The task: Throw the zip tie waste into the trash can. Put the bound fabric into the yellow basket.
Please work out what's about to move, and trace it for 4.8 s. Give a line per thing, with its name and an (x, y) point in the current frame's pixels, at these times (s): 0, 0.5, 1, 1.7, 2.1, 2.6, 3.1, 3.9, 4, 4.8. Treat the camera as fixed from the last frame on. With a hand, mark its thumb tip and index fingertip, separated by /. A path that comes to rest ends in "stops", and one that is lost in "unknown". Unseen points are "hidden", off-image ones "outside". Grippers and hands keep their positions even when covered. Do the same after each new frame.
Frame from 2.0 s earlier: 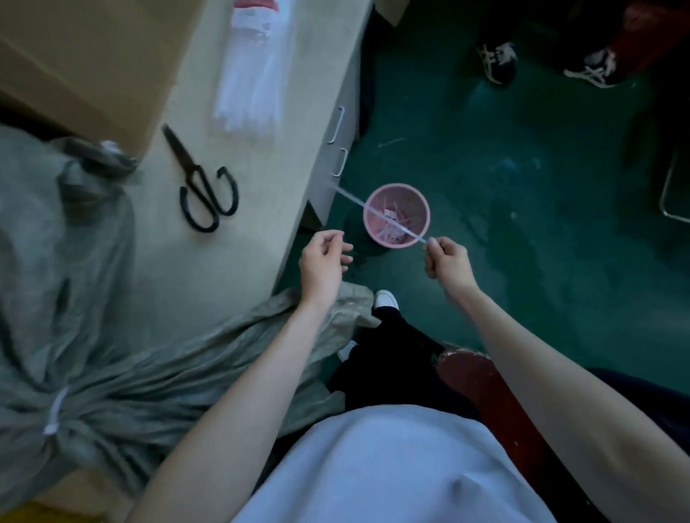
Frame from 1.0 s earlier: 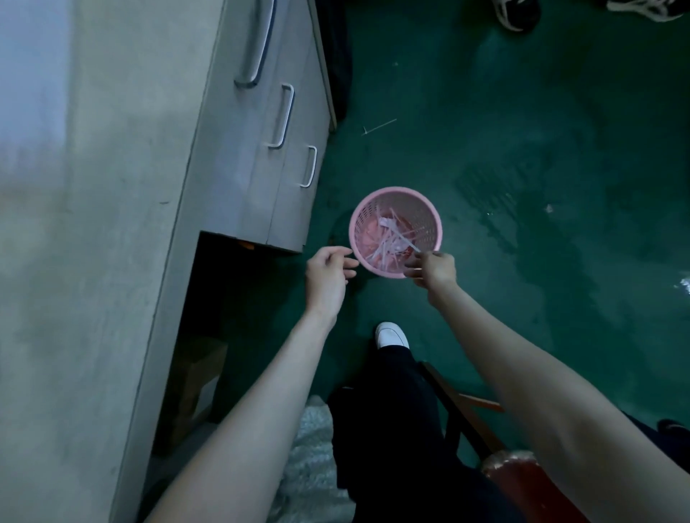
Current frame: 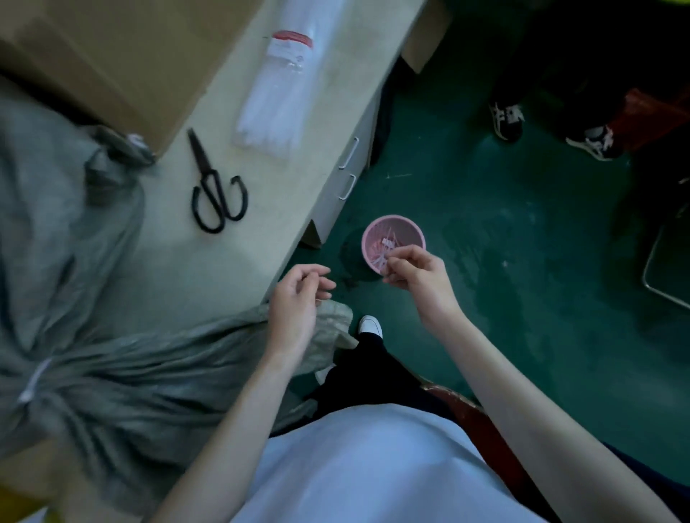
tied gray-green fabric sack: (59, 313) (59, 313) (59, 313) (5, 275) outside outside outside outside outside outside
left hand: (310, 274)/(328, 273) (126, 375)/(151, 363) outside (111, 321)/(61, 370) (35, 364)/outside (67, 366)/outside (74, 332)/outside unknown
right hand: (393, 267)/(388, 262) (235, 302)/(224, 306) (74, 336)/(55, 343) (88, 298)/outside outside outside outside outside outside outside

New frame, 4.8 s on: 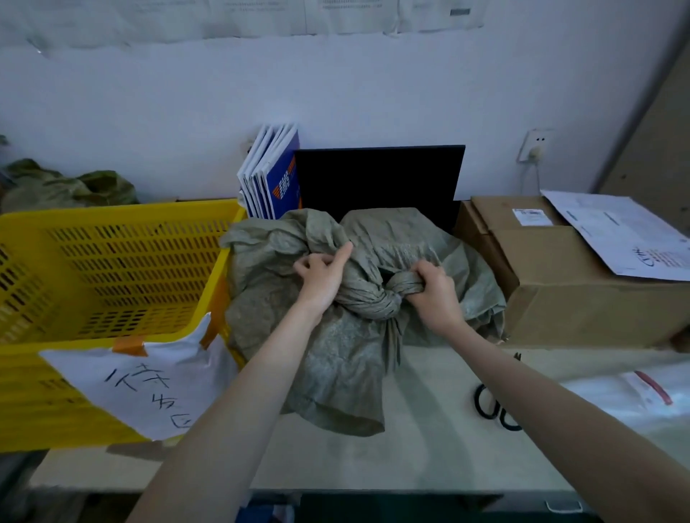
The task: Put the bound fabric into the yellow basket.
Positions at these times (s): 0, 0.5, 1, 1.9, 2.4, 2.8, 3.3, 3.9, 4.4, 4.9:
tied gray-green fabric sack: (364, 293) (372, 291) (371, 292) (372, 291) (377, 275) (377, 257) (388, 190) (377, 104) (245, 105) (14, 86)
left hand: (348, 250)/(334, 259) (339, 262)/(339, 216) (348, 268)/(352, 272) (372, 293)/(362, 238) (364, 284)/(325, 225) (342, 251)/(323, 208) (297, 107)/(283, 43) outside outside outside
right hand: (407, 291)/(410, 285) (401, 297)/(408, 286) (399, 291)/(379, 256) (398, 279)/(379, 244) (395, 231)/(385, 227) (405, 204)/(390, 194) (400, 67)/(386, 44) outside outside outside

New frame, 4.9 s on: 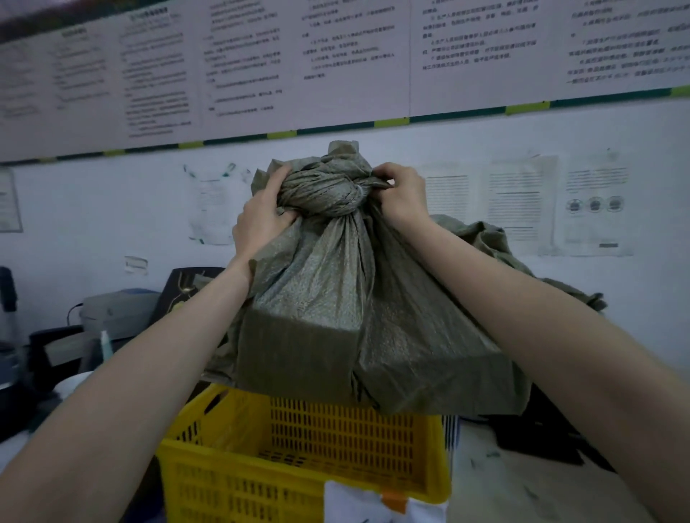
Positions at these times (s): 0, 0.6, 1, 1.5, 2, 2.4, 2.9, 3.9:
tied gray-green fabric sack: (369, 297) (301, 346) (310, 389) (309, 409) (319, 414) (324, 412) (331, 398) (362, 411)
left hand: (291, 212)/(290, 165) (241, 268)/(243, 231) (258, 332)/(259, 297) (257, 361)/(263, 328) (289, 359)/(290, 339) (315, 346)/(301, 341) (338, 334)/(343, 321) (359, 392)/(373, 390)
right hand: (378, 195)/(366, 181) (317, 260)/(311, 249) (322, 324)/(319, 316) (327, 360)/(321, 342) (350, 383)/(348, 366) (350, 397)/(345, 368) (373, 340)/(395, 302) (408, 380)/(381, 336)

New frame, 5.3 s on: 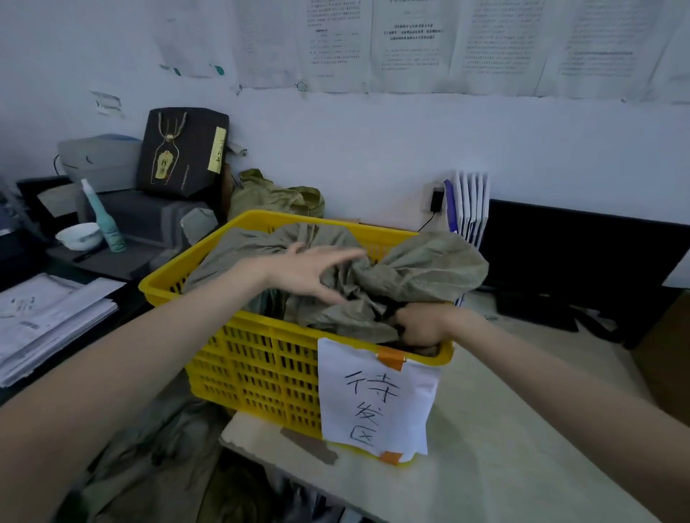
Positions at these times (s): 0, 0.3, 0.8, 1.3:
tied gray-green fabric sack: (329, 283) (321, 281) (314, 279) (314, 280)
left hand: (346, 300)/(366, 254) (339, 315)/(363, 306) (340, 320)/(376, 282) (344, 317)/(370, 335)
right hand: (394, 337)/(391, 338) (410, 254)/(415, 231) (412, 316)/(426, 327) (411, 307)/(413, 330)

